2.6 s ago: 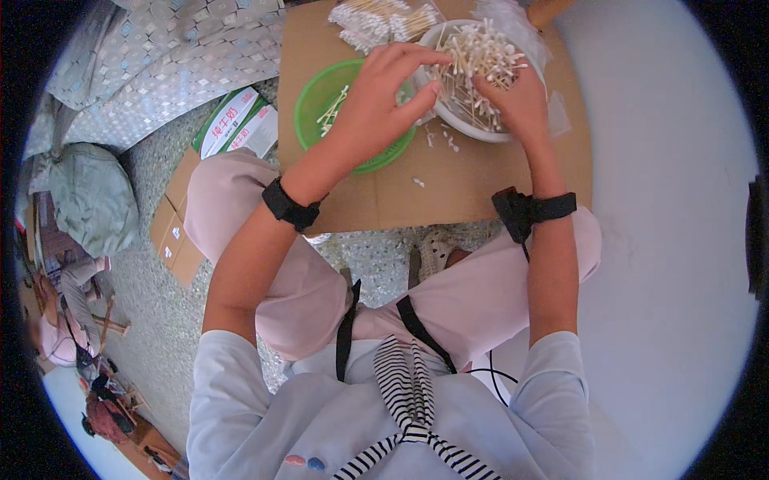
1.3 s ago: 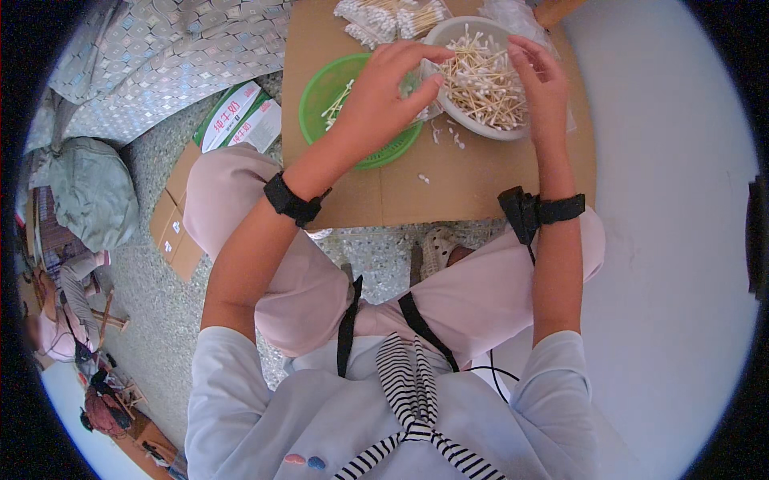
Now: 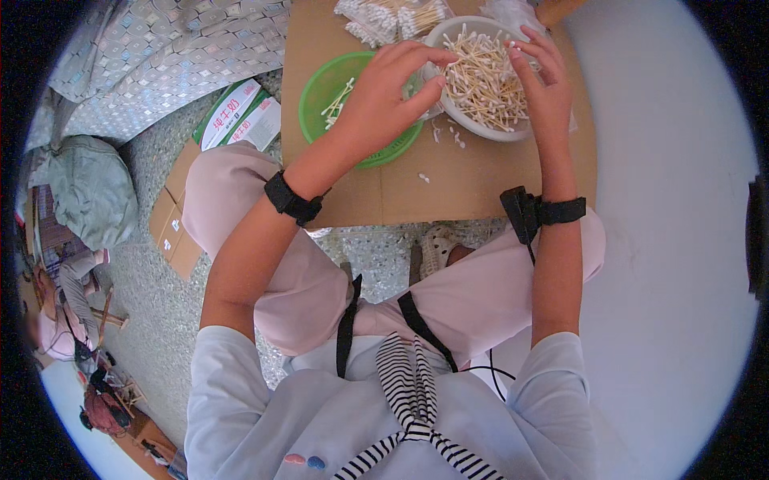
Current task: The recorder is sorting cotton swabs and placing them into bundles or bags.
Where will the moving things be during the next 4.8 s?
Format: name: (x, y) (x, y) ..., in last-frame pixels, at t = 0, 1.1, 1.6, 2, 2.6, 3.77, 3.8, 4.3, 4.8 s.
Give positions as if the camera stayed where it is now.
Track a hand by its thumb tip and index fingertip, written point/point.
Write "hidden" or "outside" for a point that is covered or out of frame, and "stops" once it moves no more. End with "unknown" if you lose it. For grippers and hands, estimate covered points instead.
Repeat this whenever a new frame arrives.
loose heap of cotton swabs: (483, 80) (483, 80) (483, 80) (483, 80) (483, 80) (483, 80) (483, 80) (466, 67) (465, 63)
wooden cotton swab: hidden (445, 52) (451, 57) (454, 57) (438, 75) hidden hidden hidden hidden
left hand: (439, 82)/(448, 60) (429, 64)/(424, 55) (434, 68)/(438, 54) (432, 72)/(430, 51) (412, 108)/(418, 71) (436, 124)/(458, 58) (437, 120)/(456, 55) (433, 91)/(448, 61) (432, 95)/(448, 77)
right hand: (511, 54)/(511, 43) (468, 73)/(462, 58) (472, 69)/(466, 61) (477, 63)/(473, 50) (459, 77)/(460, 68) (528, 73)/(525, 57) (527, 77)/(526, 60) (456, 98)/(476, 52) (469, 89)/(486, 55)

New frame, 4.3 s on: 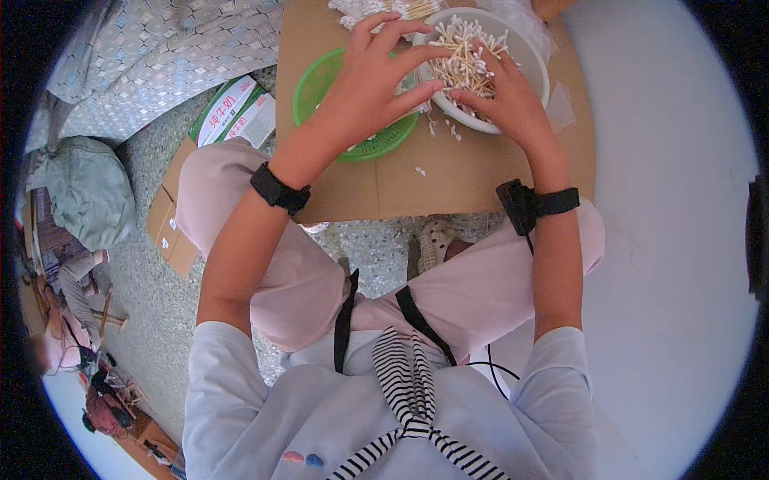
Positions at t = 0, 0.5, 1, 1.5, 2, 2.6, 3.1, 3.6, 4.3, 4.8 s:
wooden cotton swab: hidden hidden hidden hidden hidden hidden (512, 48) (490, 46) (462, 45) (443, 59)
left hand: (434, 87)/(450, 55) (433, 91)/(450, 72) (434, 99)/(445, 84) (432, 99)/(446, 77) (428, 93)/(446, 67) (428, 76)/(440, 52) (464, 72)/(460, 55) (448, 43)/(433, 33) (438, 60)/(433, 56) (414, 58)/(414, 35)
right hand: (457, 94)/(478, 47) (471, 85)/(488, 50) (475, 90)/(485, 45) (480, 87)/(489, 52) (508, 58)/(510, 50) (527, 62)/(528, 56) (550, 54)/(533, 50) (486, 67)/(474, 66) (487, 54)/(485, 44) (465, 59)/(464, 48)

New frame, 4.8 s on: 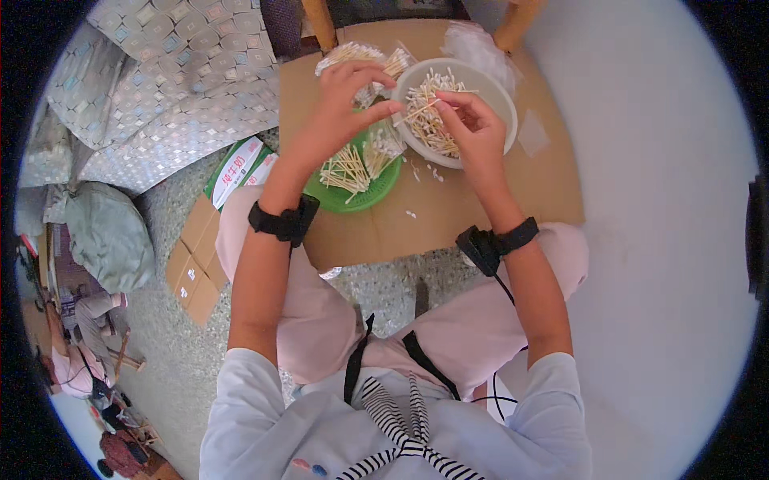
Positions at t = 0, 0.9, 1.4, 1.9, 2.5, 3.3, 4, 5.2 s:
wooden cotton swab: hidden hidden hidden (440, 121) (424, 103) (451, 103) (408, 139) hidden
left hand: (393, 114)/(391, 93) (393, 158)/(405, 104) (417, 129)/(419, 90) (430, 141)/(425, 132) (418, 103)/(410, 95) (425, 114)/(429, 100) (406, 165)/(409, 105) (417, 151)/(435, 93)
right hand: (437, 108)/(435, 98) (450, 112)/(448, 102) (478, 105)/(480, 94) (449, 118)/(450, 104) (439, 122)/(438, 119) (466, 107)/(467, 95) (419, 141)/(422, 130) (460, 117)/(465, 104)

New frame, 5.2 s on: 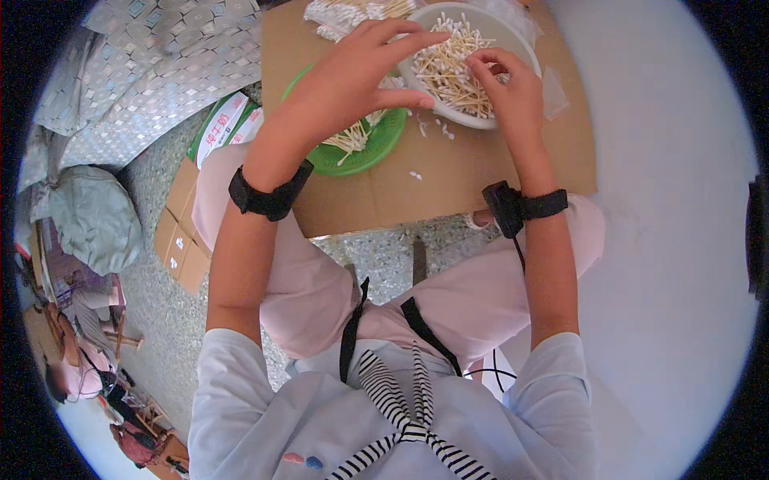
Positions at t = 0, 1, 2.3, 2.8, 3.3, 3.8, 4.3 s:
wooden cotton swab: hidden (468, 55) (451, 64) (446, 45) (438, 48) (422, 31) (423, 20)
left hand: (422, 105)/(445, 39) (444, 83)/(445, 47) (433, 74)/(434, 62) (432, 48)/(427, 39) (432, 53)/(430, 41) (425, 35)/(427, 30) (397, 8)/(403, 11)
right hand: (469, 68)/(475, 54) (472, 56)/(473, 49) (462, 72)/(462, 61) (476, 61)/(474, 49) (456, 72)/(454, 62) (471, 60)/(466, 55) (431, 111)/(431, 107)

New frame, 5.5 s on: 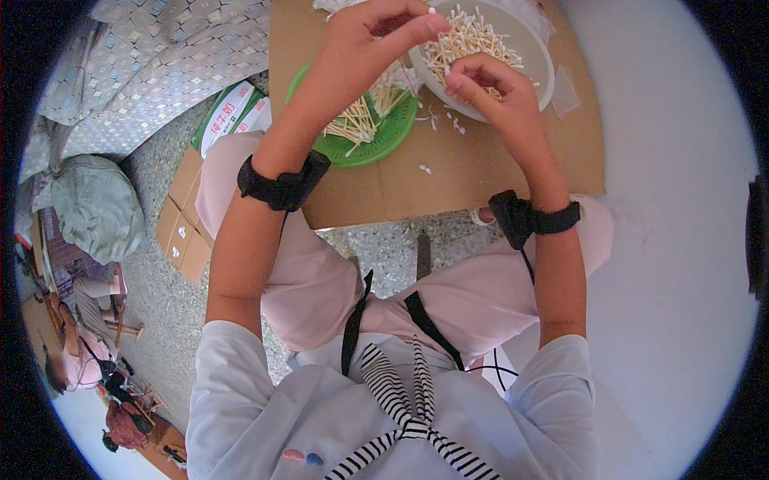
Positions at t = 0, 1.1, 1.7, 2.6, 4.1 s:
clear plastic bag of cotton swabs: (393, 85) (393, 85) (390, 89) (458, 50) (457, 53)
wooden cotton swab: (440, 41) (413, 48) (410, 37) (404, 19) hidden
left hand: (445, 27)/(439, 36) (409, 62)/(403, 52) (412, 67)/(393, 55) (412, 23)/(418, 23) (424, 18)/outside
right hand: (452, 81)/(448, 79) (479, 68)/(485, 59) (460, 70)/(467, 54) (452, 69)/(463, 39) (436, 83)/(435, 58)

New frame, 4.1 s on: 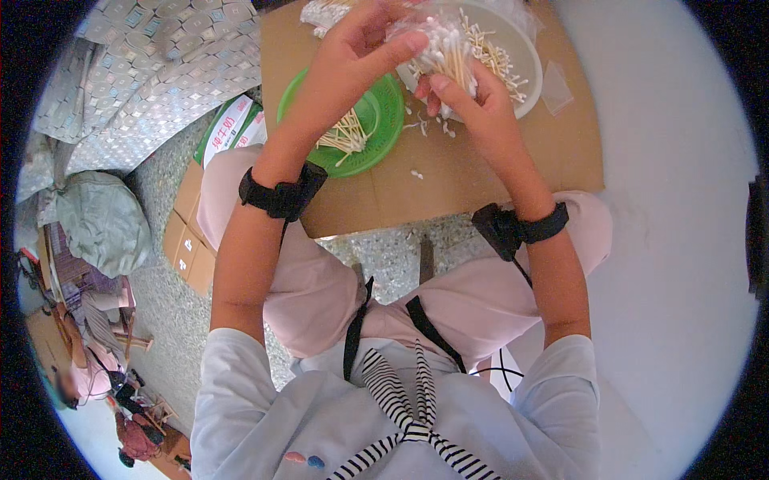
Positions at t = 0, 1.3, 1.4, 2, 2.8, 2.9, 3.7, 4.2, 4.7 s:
clear plastic bag of cotton swabs: (440, 58) (394, 46) (388, 49) (385, 98) (385, 98) (385, 98) (385, 98) (385, 98) (389, 88)
left hand: (407, 25)/outside (430, 38)/outside (423, 47)/outside (415, 105)/(426, 33) (420, 42)/(417, 37) (416, 41)/(415, 36) (417, 42)/(417, 30) (379, 64)/(375, 55) (390, 107)/(410, 55)
right hand: (424, 89)/(424, 63) (481, 56)/(475, 39) (482, 57)/(479, 41) (495, 48)/(501, 45) (480, 47)/(473, 38) (466, 54)/(463, 45) (493, 43)/(485, 32) (484, 64)/(479, 52) (463, 76)/(462, 66)

